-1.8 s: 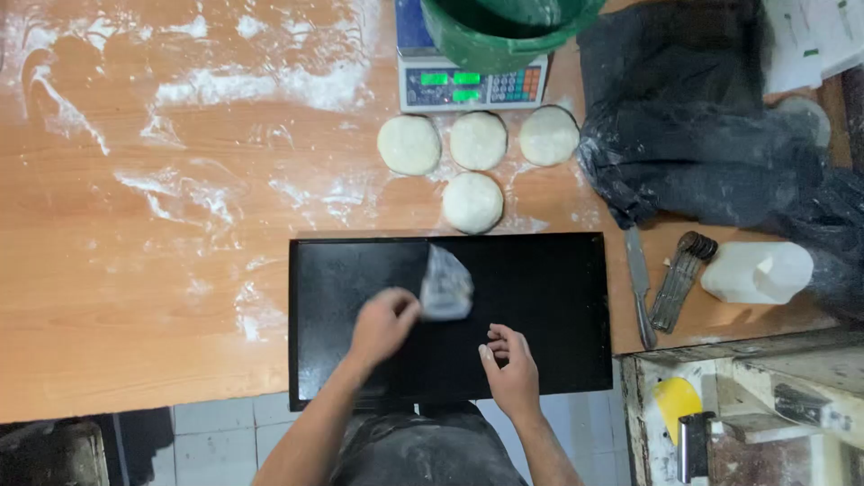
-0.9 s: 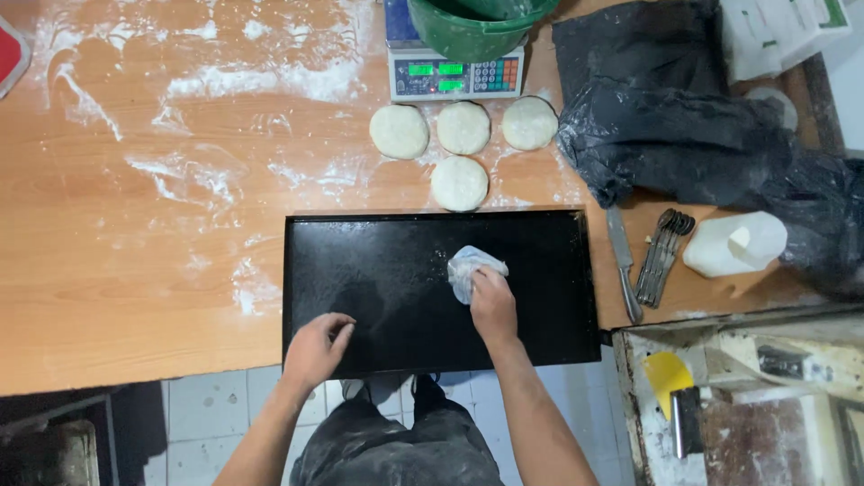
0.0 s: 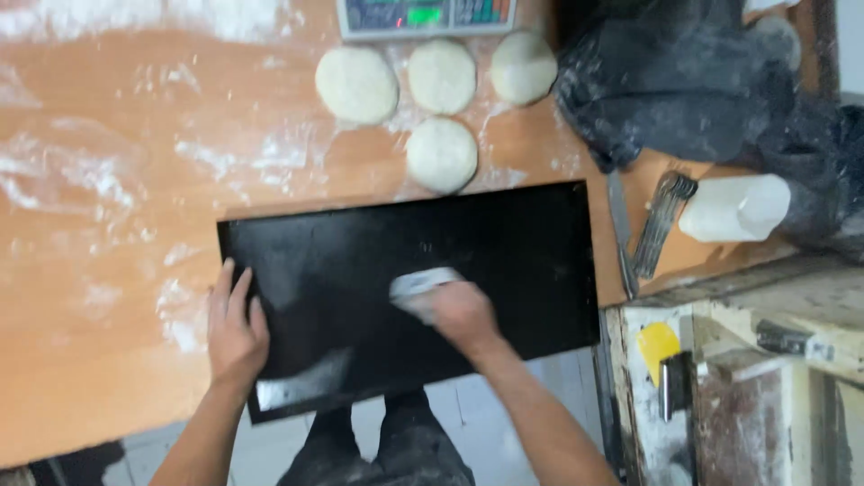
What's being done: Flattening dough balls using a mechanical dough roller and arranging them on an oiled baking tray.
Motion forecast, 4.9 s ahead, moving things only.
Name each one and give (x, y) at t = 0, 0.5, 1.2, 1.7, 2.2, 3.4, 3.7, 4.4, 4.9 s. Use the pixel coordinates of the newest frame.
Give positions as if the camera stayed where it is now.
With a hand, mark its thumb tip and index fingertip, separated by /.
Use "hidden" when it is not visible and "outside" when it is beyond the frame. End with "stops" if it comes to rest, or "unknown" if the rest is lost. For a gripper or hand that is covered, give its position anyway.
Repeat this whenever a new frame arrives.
crumpled clear plastic bag: (424, 292) (514, 222) (245, 233) (366, 369) (593, 264) (581, 280) (443, 301) (565, 192) (317, 225)
left hand: (256, 303)/(247, 274) (261, 296)/(253, 266) (238, 301)/(211, 265) (233, 299)/(205, 265) (262, 295)/(229, 264) (248, 295)/(228, 265) (252, 292)/(228, 264) (247, 297)/(225, 269) (240, 299)/(215, 273)
right hand: (438, 301)/(443, 305) (515, 231)/(520, 227) (254, 243)/(253, 238) (378, 387)/(383, 385) (582, 270)/(588, 252) (549, 290)/(556, 286) (454, 319)/(455, 311) (559, 205)/(556, 197) (320, 242)/(318, 233)

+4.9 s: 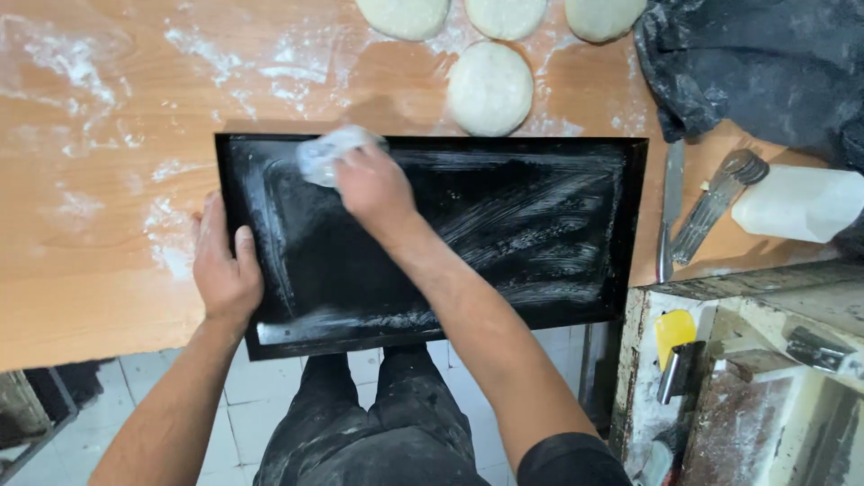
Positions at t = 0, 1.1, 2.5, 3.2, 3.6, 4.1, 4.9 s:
crumpled clear plastic bag: (337, 155) (374, 174) (498, 293) (354, 167) outside outside hidden
round white dough piece: (489, 89) (489, 89) (489, 89) (489, 89) (491, 102) (467, 111) outside
left hand: (245, 231)/(217, 197) (217, 235)/(206, 201) (225, 245)/(208, 211) (224, 249)/(207, 219) (212, 233)/(196, 197) (328, 205)/(316, 171) outside
right hand: (341, 177)/(339, 166) (355, 197)/(357, 181) (506, 293)/(513, 285) (341, 206)/(340, 172) (501, 91)/(540, 90) (493, 106)/(496, 74) outside

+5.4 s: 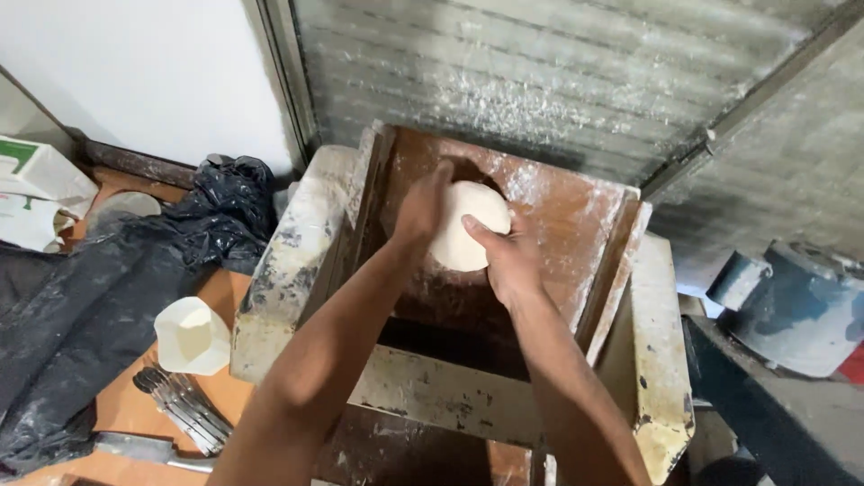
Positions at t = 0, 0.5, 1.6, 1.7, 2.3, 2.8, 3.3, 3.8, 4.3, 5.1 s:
round white dough piece: (468, 225) (464, 255) (483, 264) (475, 273) (479, 274) (479, 272) (482, 281) (490, 278) (457, 275) (425, 392)
left hand: (450, 165)/(461, 199) (466, 190)/(468, 218) (462, 207)/(473, 232) (468, 213)/(470, 237) (466, 223)/(472, 249) (469, 218)/(477, 237) (475, 225)/(481, 253) (470, 228)/(479, 255) (424, 410)/(442, 432) (374, 391)/(407, 381)
right hand: (464, 223)/(474, 204) (465, 242)/(476, 222) (481, 256)/(494, 239) (475, 266)/(488, 245) (478, 262)/(496, 244) (480, 276)/(488, 254) (485, 279)/(499, 251) (488, 284)/(493, 257) (476, 277)/(491, 262) (477, 389)/(459, 382)

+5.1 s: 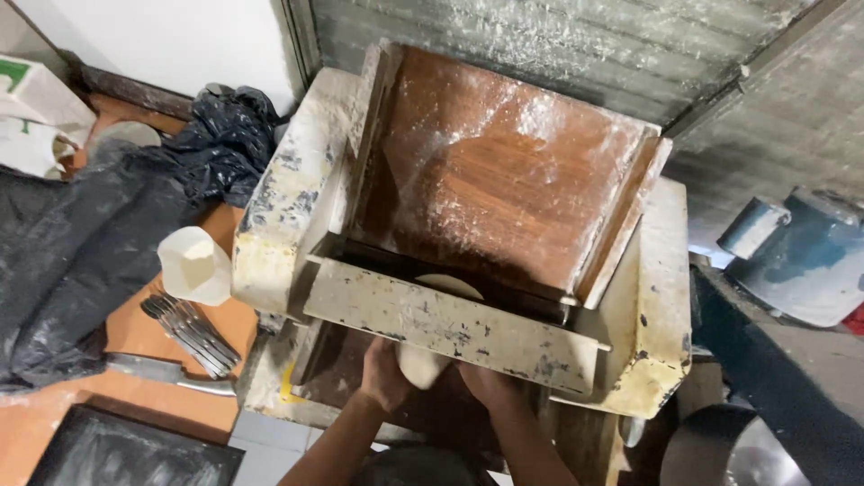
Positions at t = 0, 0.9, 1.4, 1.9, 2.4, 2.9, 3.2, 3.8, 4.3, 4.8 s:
round white dough piece: (432, 331) (467, 210) (453, 280) (412, 382) (500, 234) (460, 217) (471, 280) outside outside outside
left hand: (384, 325)/(415, 320) (346, 356)/(369, 379) (371, 318)/(410, 307) (386, 373)/(407, 365) (360, 304)/(394, 278) (419, 343)/(452, 347) (388, 318)/(432, 309) outside/(294, 461) outside outside
right hand: (482, 332)/(465, 325) (493, 190)/(498, 174) (457, 427)/(441, 411) (447, 374)/(442, 349) (533, 196)/(531, 167) (512, 281)/(490, 254) (483, 360)/(478, 347) (388, 460)/(370, 432) outside outside

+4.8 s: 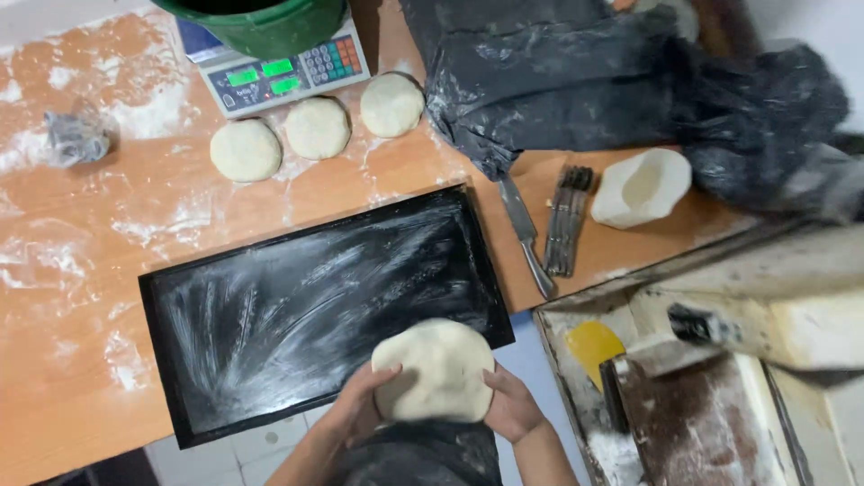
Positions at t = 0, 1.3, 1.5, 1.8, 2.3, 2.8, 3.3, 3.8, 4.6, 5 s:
round white dough piece: (433, 373) (429, 215) (431, 215) (432, 218) (432, 220) (431, 212) (432, 222) (431, 226) stops
left hand: (396, 364)/(414, 349) (400, 209)/(412, 213) (405, 211)/(415, 210) (407, 224)/(411, 214) (412, 240)/(402, 207) (410, 248)/(388, 194) (413, 252)/(385, 216) (403, 255)/(395, 224) (393, 239)/(398, 217) (406, 225)/(412, 208)
right hand: (486, 369)/(460, 344) (451, 236)/(464, 223) (451, 243)/(469, 229) (456, 245)/(469, 230) (448, 247)/(475, 230) (415, 259)/(419, 233) (420, 266)/(431, 248) (419, 271)/(417, 258) (411, 229)/(427, 192) (421, 239)/(437, 200)

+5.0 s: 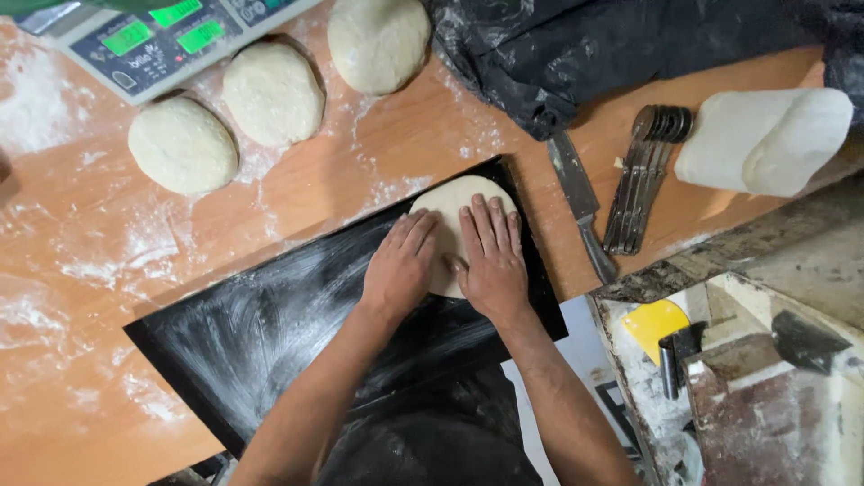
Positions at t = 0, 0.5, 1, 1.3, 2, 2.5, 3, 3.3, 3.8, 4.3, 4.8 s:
round white dough piece: (463, 236) (482, 224) stops
round white dough piece: (273, 93) (273, 93) (258, 112) (338, 232) outside outside outside outside outside outside outside
left hand: (430, 252)/(434, 226) (328, 293)/(328, 282) (260, 363)/(262, 353) (266, 343)/(285, 318) outside outside outside outside outside outside outside
right hand: (451, 261)/(467, 209) (364, 190)/(367, 162) (235, 119)/(252, 84) (353, 251)/(345, 208) outside outside outside outside outside outside outside

